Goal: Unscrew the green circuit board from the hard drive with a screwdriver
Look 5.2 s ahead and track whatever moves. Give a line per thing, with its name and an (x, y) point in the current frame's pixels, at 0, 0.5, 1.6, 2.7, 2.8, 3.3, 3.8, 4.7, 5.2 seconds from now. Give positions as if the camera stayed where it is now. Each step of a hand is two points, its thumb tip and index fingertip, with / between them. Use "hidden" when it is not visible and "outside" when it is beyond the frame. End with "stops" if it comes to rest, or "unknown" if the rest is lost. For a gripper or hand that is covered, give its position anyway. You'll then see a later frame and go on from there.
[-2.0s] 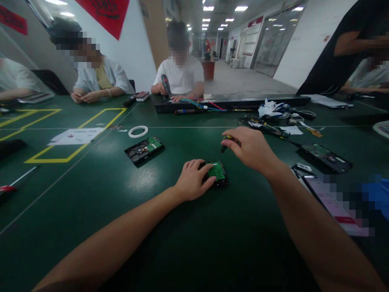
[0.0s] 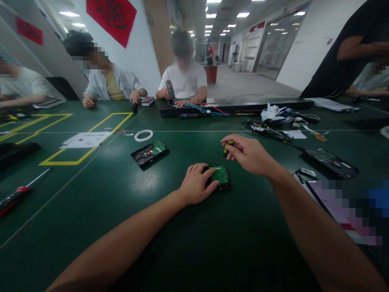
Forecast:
left hand: (218, 182)/(217, 169) (218, 182)/(217, 168) (220, 197)/(219, 168) stops

